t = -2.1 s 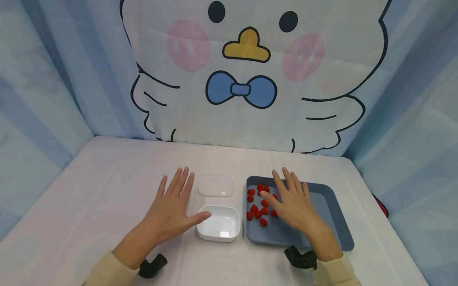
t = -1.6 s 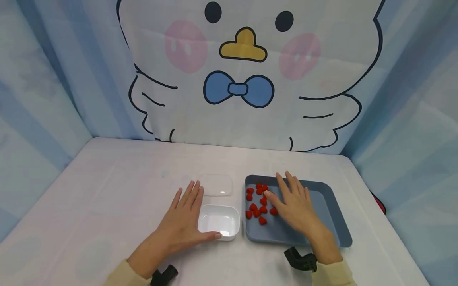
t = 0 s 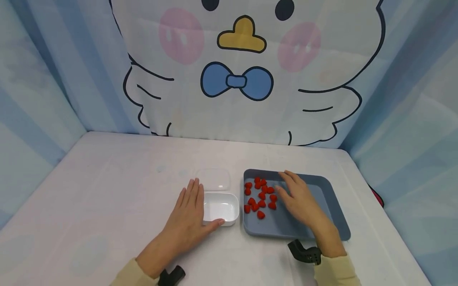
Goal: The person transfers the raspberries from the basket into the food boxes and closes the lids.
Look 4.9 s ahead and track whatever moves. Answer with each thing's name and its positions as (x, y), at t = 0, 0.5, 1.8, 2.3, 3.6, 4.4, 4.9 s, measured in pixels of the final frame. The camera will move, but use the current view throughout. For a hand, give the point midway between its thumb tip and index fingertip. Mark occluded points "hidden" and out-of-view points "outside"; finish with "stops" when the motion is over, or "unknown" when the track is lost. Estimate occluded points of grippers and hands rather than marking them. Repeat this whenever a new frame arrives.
red raspberry: (273, 198) (273, 198) hidden (273, 196) (263, 189) (237, 192) (226, 198)
right hand: (278, 179) (278, 184) (271, 195) (273, 195) (258, 188) (236, 194) (225, 200)

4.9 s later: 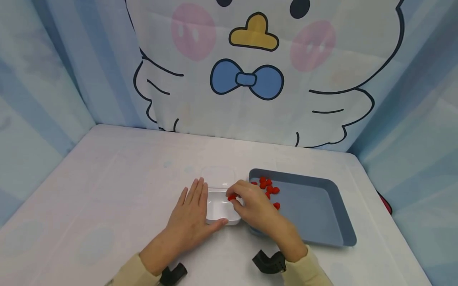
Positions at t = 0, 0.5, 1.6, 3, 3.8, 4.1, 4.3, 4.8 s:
red raspberry: (232, 197) (225, 204) stops
right hand: (230, 199) (222, 206) (243, 192) (271, 193) (274, 201) stops

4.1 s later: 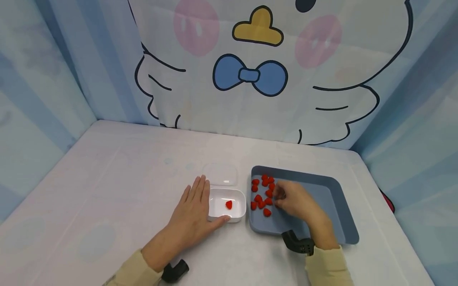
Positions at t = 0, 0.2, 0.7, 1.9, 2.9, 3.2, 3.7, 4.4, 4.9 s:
red raspberry: hidden hidden hidden (278, 199) (272, 187) (265, 183) (250, 188) (230, 194) (226, 196)
right hand: (276, 201) (276, 200) (276, 199) (277, 197) (267, 188) (260, 187) (247, 189) (229, 196) (223, 198)

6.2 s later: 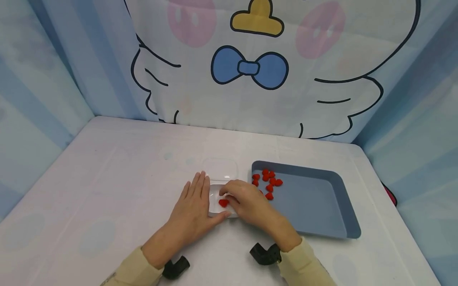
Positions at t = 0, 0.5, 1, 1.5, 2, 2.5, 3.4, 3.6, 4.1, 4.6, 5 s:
right hand: (224, 196) (240, 182) (249, 178) (256, 175) (264, 173) (276, 171) (277, 178) (277, 179) (277, 181) (281, 181) (279, 177)

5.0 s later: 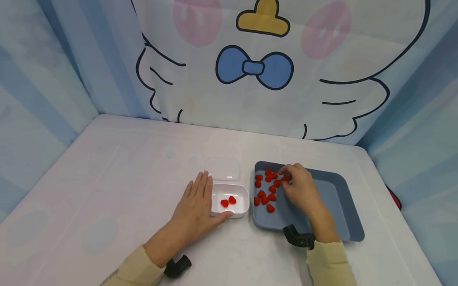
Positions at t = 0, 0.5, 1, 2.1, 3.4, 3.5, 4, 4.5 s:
red raspberry: (285, 179) (281, 175) (273, 176) (259, 178) (236, 193) (235, 196) (236, 203) (237, 210)
right hand: (283, 178) (279, 176) (269, 177) (256, 179) (233, 196) (231, 199) (230, 203) (245, 186)

